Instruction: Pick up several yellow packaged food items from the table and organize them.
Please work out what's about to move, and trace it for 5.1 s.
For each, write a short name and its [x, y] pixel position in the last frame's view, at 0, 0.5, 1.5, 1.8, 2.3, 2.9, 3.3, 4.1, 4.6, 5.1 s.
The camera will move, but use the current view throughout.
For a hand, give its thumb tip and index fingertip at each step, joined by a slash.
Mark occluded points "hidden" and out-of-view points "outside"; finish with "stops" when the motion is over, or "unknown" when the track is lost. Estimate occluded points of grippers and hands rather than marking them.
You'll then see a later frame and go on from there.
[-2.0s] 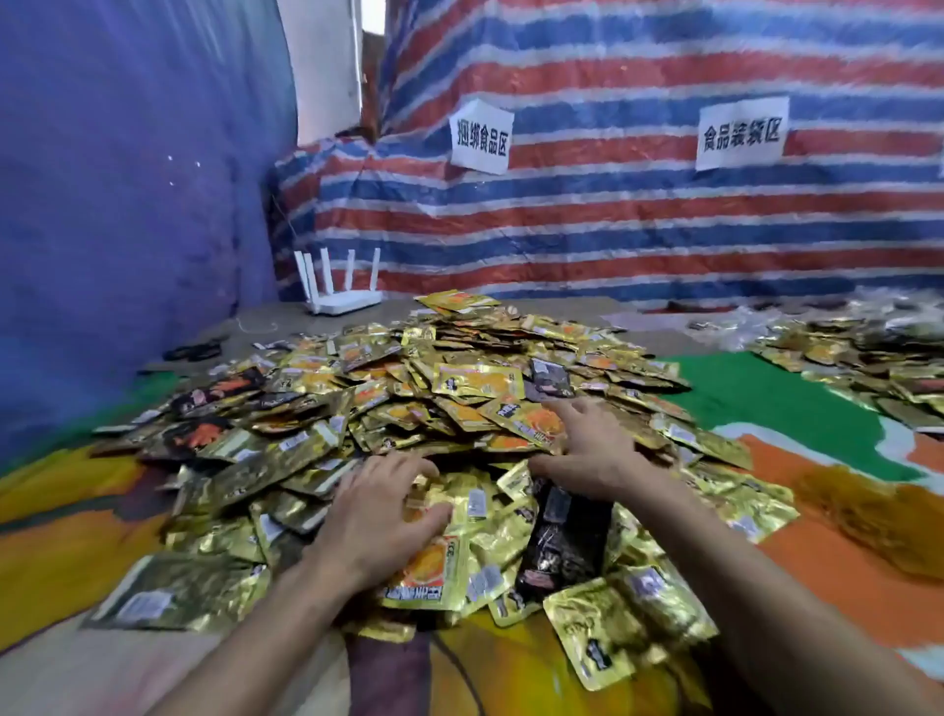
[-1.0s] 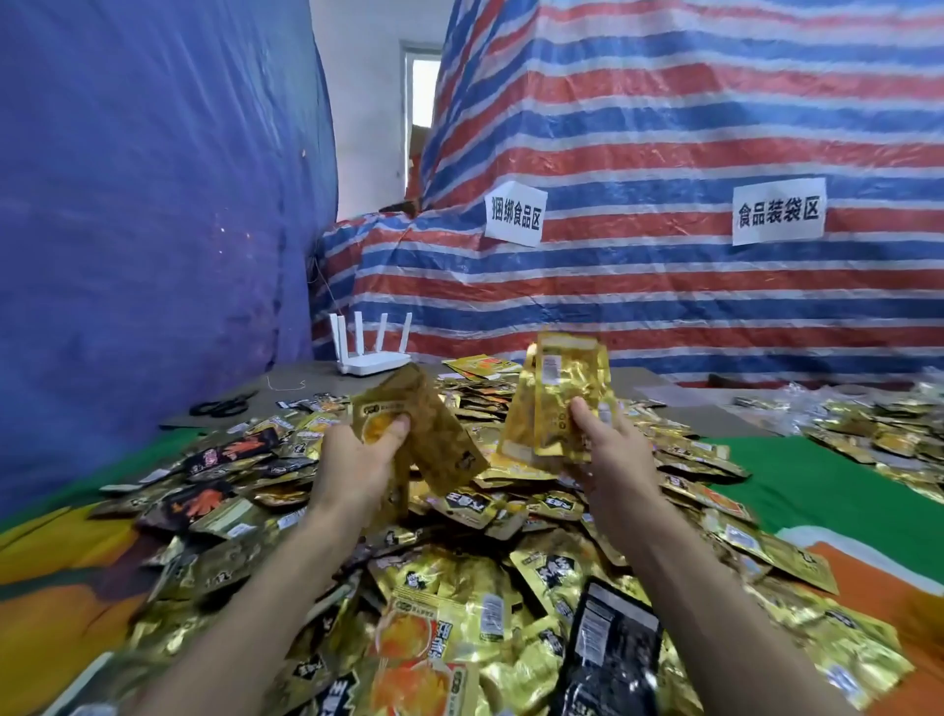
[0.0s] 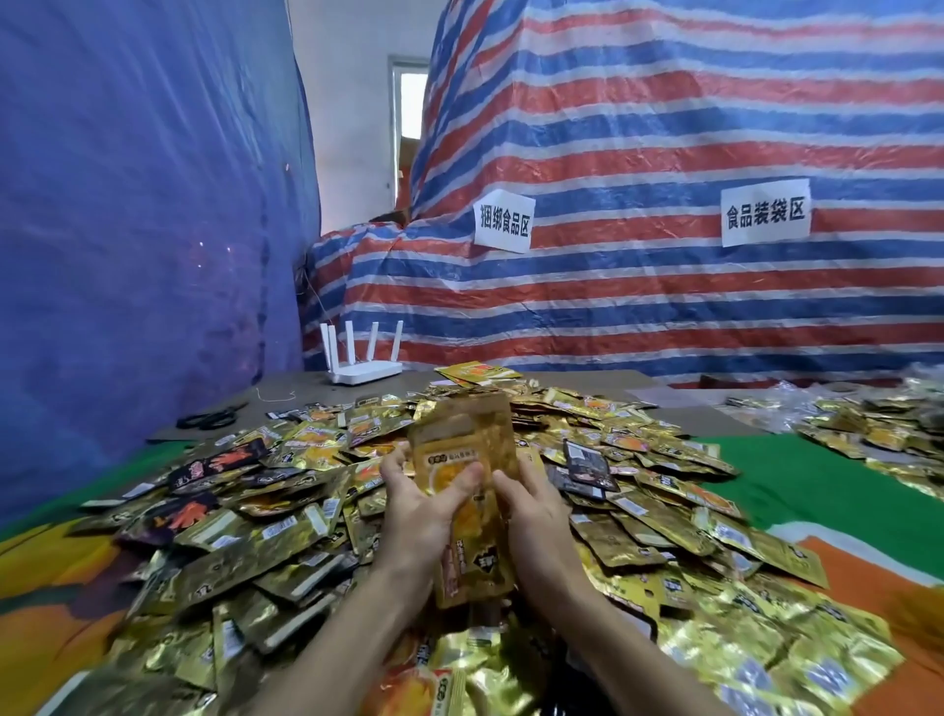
stack of yellow snack packets: [466, 499] [476, 508] [513, 541] [500, 541] [505, 543] [479, 548] [488, 562] [436, 554] [425, 520] [451, 518]
yellow rubber band: hidden hidden hidden hidden hidden [533, 460] [512, 505] hidden hidden [461, 514]
left hand: [481, 468]/[426, 436] [515, 527]/[493, 480] [535, 545]/[538, 453] [522, 537]/[516, 446] [523, 540]/[523, 447] [514, 535]/[505, 440] [513, 541]/[521, 482] [460, 510]/[473, 439] [433, 475]/[413, 457] [442, 448]/[457, 453]
right hand: [493, 468]/[472, 456] [496, 454]/[479, 441] [727, 478]/[720, 474] outside/[920, 617] [927, 591]/outside [536, 460]/[533, 451] [513, 496]/[512, 486] [568, 478]/[565, 486] [483, 529]/[492, 458] [440, 545]/[471, 459]

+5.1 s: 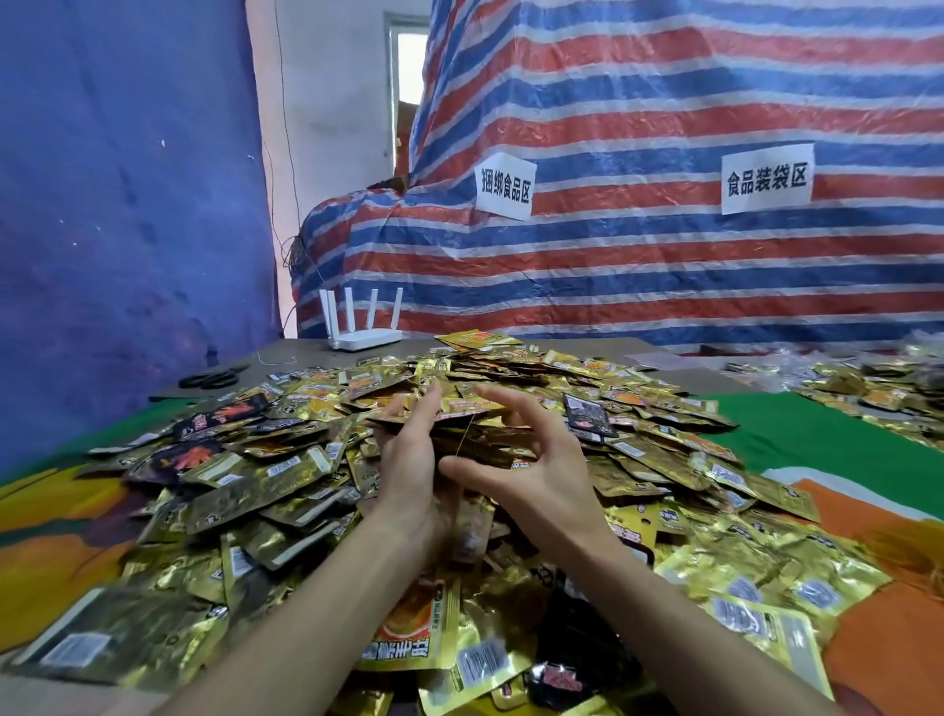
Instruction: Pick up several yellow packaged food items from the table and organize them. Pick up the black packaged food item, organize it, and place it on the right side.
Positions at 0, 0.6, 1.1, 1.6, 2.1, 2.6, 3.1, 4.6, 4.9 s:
stack of yellow snack packets: [454, 425] [469, 444] [440, 430] [447, 423] [632, 383] [819, 469] [843, 477] stops
stack of black and yellow snack packets: [583, 635] [583, 635] [583, 635] [583, 635] [583, 635] [583, 635] [583, 635] [498, 441] [522, 450]
yellow rubber band: [463, 438] [446, 451] [413, 440] hidden hidden hidden hidden hidden hidden
left hand: [444, 381]/[459, 388] [425, 373]/[489, 403] [417, 396]/[461, 407] [428, 370]/[458, 403] [513, 393]/[480, 366] [544, 428]/[542, 423] [614, 579]/[538, 460] [465, 412]/[482, 408] [491, 413]/[528, 418]
right hand: [443, 468]/[473, 388] [428, 497]/[489, 373] [407, 475]/[498, 369] [431, 466]/[464, 395] [633, 407]/[639, 364] [778, 448]/[817, 443] [587, 508]/[584, 459] [599, 403]/[634, 360] [566, 418]/[580, 376]

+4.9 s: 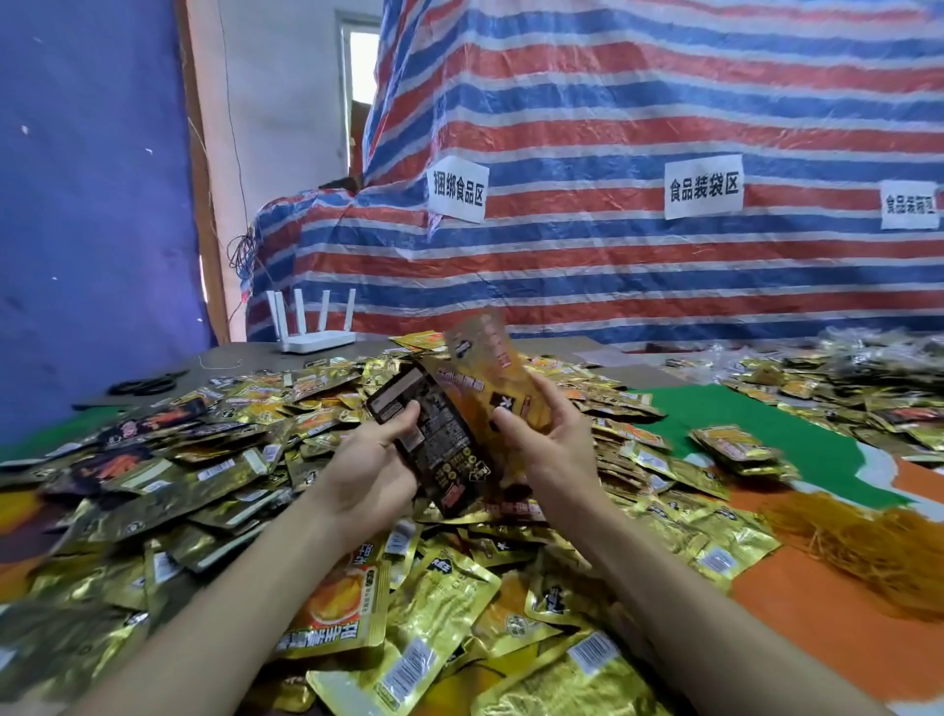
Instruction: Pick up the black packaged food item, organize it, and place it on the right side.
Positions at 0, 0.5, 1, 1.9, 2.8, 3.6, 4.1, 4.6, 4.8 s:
stack of black and yellow snack packets: [435, 438] [432, 431] [441, 446] [461, 488] [447, 489] [450, 489] [422, 456] [406, 470] [406, 473]
yellow rubber band: hidden hidden hidden hidden hidden [880, 507] [659, 482] [446, 457] [458, 455]
left hand: [422, 408]/[459, 412] [415, 398]/[433, 396] [461, 426]/[434, 386] [493, 512]/[490, 454] [472, 499]/[477, 449] [473, 497]/[482, 438] [453, 456]/[462, 415] [436, 472]/[452, 471] [439, 486]/[461, 463]
right hand: [494, 410]/[504, 370] [476, 442]/[459, 396] [451, 487]/[441, 412] [712, 463]/[704, 469] [843, 499]/[845, 497] [875, 499]/[889, 471] [590, 424]/[593, 428] [439, 456]/[454, 466] [459, 450]/[466, 457]

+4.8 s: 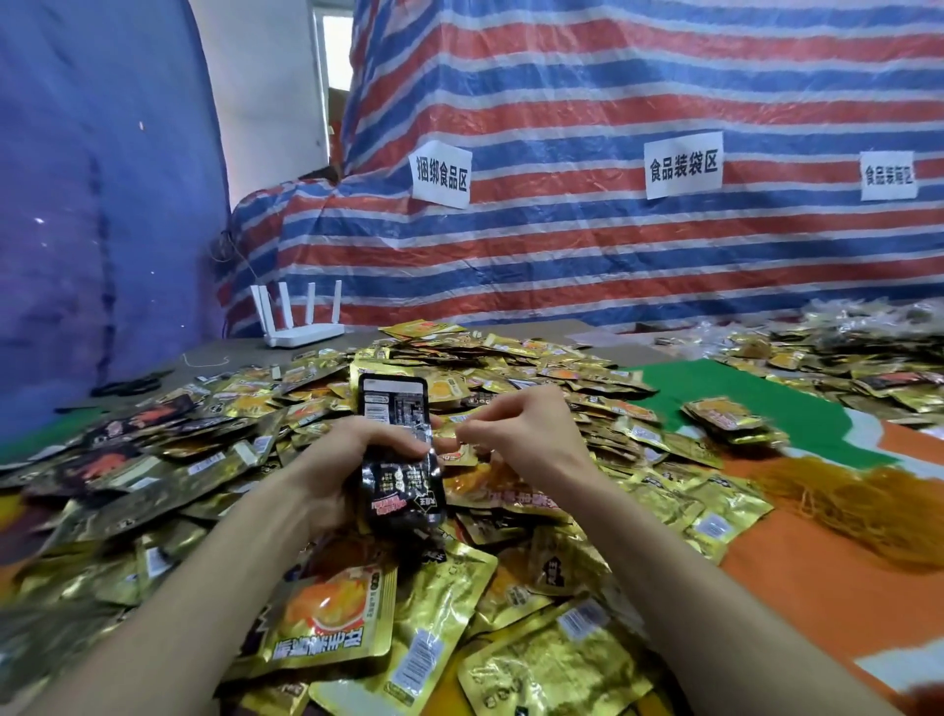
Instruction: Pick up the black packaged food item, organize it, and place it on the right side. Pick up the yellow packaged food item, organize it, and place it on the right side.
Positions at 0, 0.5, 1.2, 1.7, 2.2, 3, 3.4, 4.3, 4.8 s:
stack of black and yellow snack packets: [398, 450] [402, 447] [370, 407] [403, 408] [414, 414] [788, 387] [791, 398] [800, 430] [800, 430]
stack of gold snack packets: hidden hidden hidden hidden hidden hidden hidden [444, 440] [447, 409]
yellow rubber band: [451, 435] [439, 428] [421, 417] [424, 422] hidden hidden hidden hidden hidden
left hand: [433, 465]/[455, 443] [430, 444]/[445, 408] [412, 396]/[409, 393] [415, 391]/[444, 377] [431, 394]/[464, 396] [429, 383]/[460, 394] [431, 408]/[440, 406] [419, 457]/[439, 417] [393, 397]/[398, 401]
right hand: [452, 430]/[459, 437] [526, 389]/[518, 390] [406, 448]/[413, 390] [403, 473]/[427, 399] [407, 488]/[426, 387] [773, 415]/[818, 381] [734, 397]/[755, 382] [453, 470]/[468, 448] [515, 429]/[495, 425]

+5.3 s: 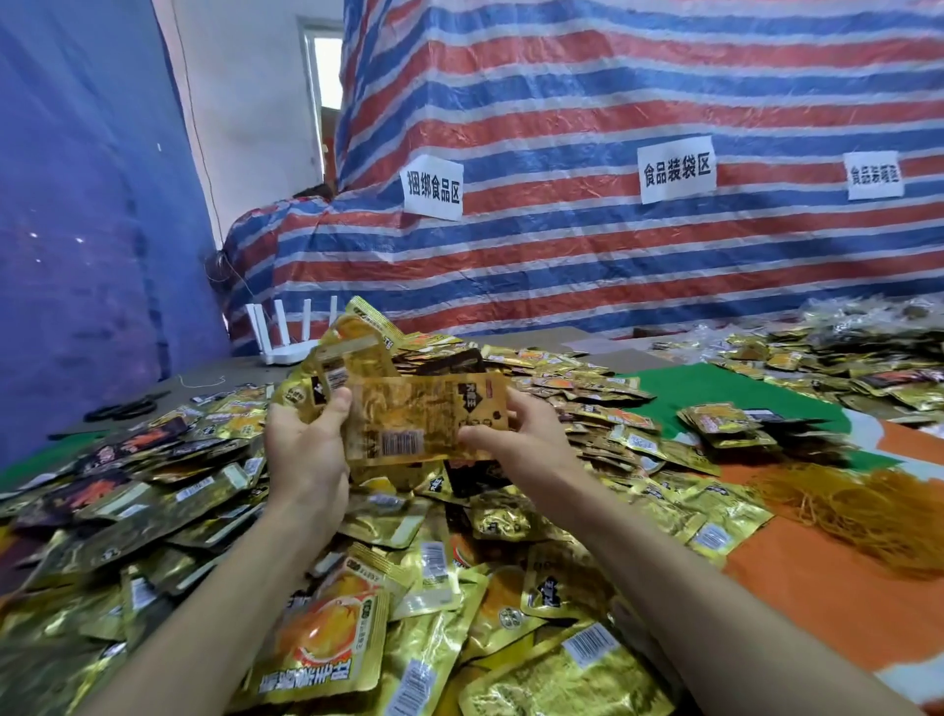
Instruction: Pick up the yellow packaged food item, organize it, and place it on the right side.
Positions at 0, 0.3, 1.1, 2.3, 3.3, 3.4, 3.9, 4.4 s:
stack of gold snack packets: [406, 410] [428, 413] [435, 430] [431, 427] [427, 440] stops
left hand: [346, 393]/[324, 395] [379, 398]/[363, 393] [432, 476]/[410, 417] [462, 465]/[452, 407] [448, 483]/[458, 435] [448, 479]/[457, 436] [458, 485]/[459, 439] [452, 488]/[456, 443]
right hand: [456, 430]/[459, 406] [469, 409]/[472, 398] [474, 417]/[470, 402] [436, 410]/[440, 379] [737, 430]/[732, 430] [830, 446]/[828, 451] [891, 454]/[887, 448] [872, 437]/[871, 431]

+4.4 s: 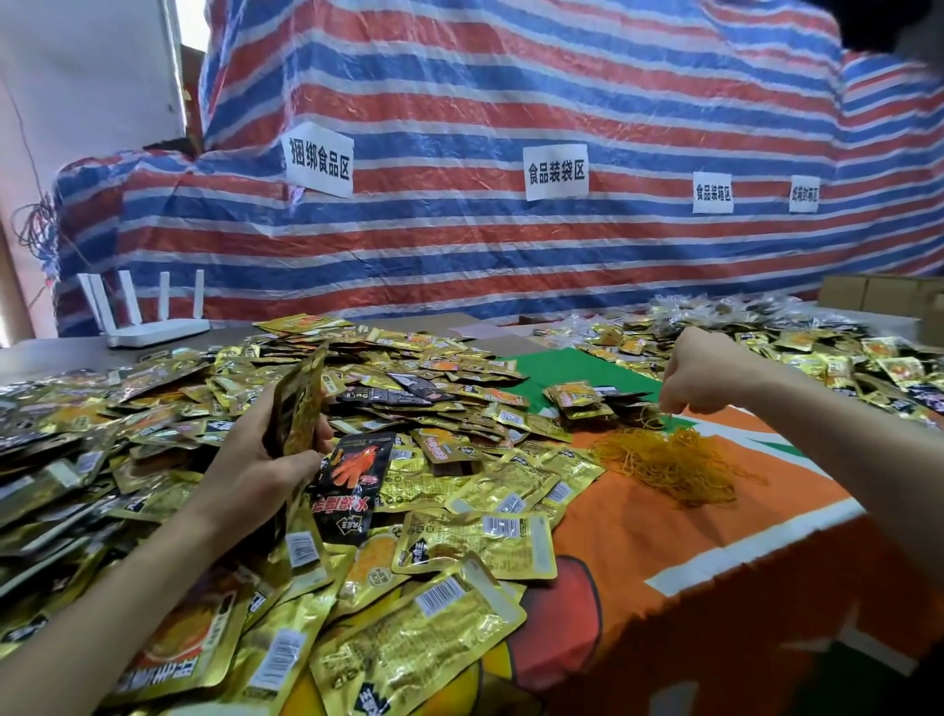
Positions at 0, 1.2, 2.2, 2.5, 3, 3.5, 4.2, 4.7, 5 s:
stack of gold snack packets: [297, 416] [299, 418] [221, 419] [240, 418] [183, 404] [218, 401] [465, 337] [584, 387] [583, 389]
yellow rubber band: [664, 418] [655, 398] hidden hidden [249, 433] hidden hidden hidden hidden
left hand: [325, 466]/[331, 423] [326, 462]/[334, 418] [264, 426]/[309, 384] [283, 435]/[313, 412] [232, 348]/[276, 380] [252, 367]/[315, 384] [345, 410]/[331, 390] [338, 428]/[352, 413] [316, 437]/[321, 416]
right hand: [672, 405]/[673, 400] [664, 386]/[656, 391] [400, 360]/[405, 362] [336, 382]/[323, 334] [228, 466]/[238, 380] [261, 474]/[275, 394] [456, 367]/[487, 336] [575, 392]/[608, 374] [528, 378]/[558, 363]

